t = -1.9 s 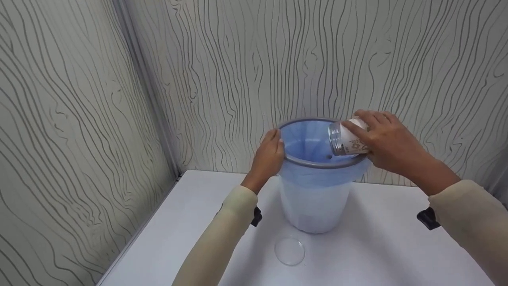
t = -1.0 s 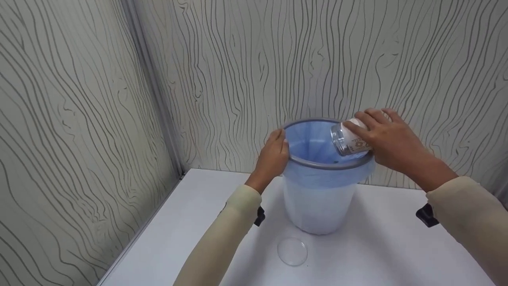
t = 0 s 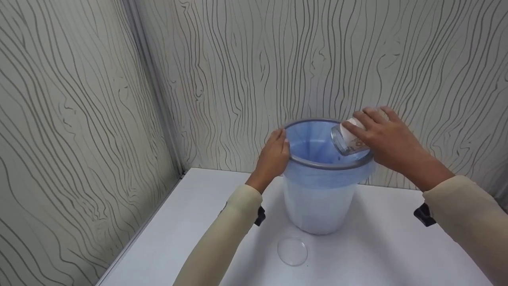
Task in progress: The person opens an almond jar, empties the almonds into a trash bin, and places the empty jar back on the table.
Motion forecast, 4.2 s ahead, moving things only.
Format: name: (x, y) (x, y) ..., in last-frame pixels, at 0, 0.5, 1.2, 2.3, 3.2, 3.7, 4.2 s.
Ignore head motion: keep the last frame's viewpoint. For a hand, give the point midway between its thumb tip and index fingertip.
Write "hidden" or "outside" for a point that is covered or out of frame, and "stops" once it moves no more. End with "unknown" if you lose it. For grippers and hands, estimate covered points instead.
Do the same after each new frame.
right hand: (365, 141) (363, 142) (360, 141) (364, 141) (367, 141) (368, 146) (371, 150)

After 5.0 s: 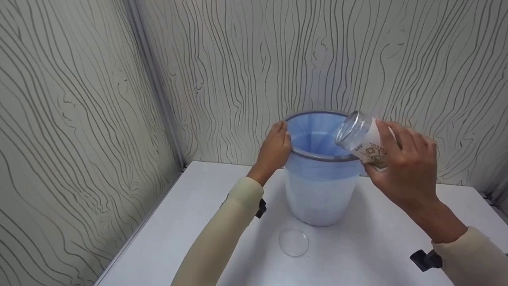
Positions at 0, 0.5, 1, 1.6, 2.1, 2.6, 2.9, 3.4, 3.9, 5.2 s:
clear almond jar with white label: (365, 140) (367, 146) (370, 151) (372, 153) (373, 156) (374, 158) (373, 160) (375, 163) (377, 173) (375, 190)
right hand: (377, 150) (379, 156) (380, 162) (383, 164) (383, 165) (384, 168) (383, 169) (385, 172) (384, 182) (381, 200)

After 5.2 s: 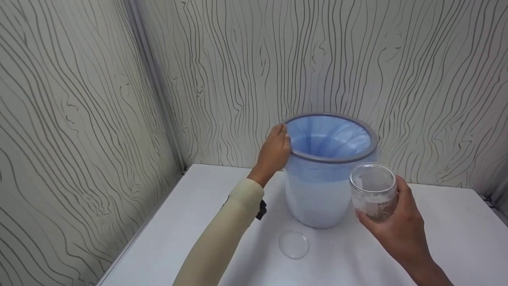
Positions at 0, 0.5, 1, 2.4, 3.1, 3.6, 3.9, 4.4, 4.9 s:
clear almond jar with white label: (374, 191) (372, 196) (368, 200) (358, 215) (349, 224) (347, 229) (346, 232) (343, 236) (341, 241)
right hand: (379, 201) (378, 204) (374, 209) (365, 222) (355, 232) (353, 235) (353, 238) (349, 242) (347, 247)

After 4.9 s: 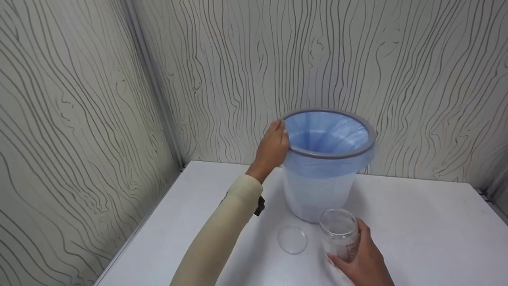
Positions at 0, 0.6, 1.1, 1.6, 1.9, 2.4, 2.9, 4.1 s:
clear almond jar with white label: (339, 236) (336, 242) (332, 248) (331, 250) (333, 250) (335, 250) (333, 254) (331, 252)
right hand: (345, 242) (342, 248) (339, 253) (338, 255) (339, 255) (340, 255) (340, 257) (345, 243)

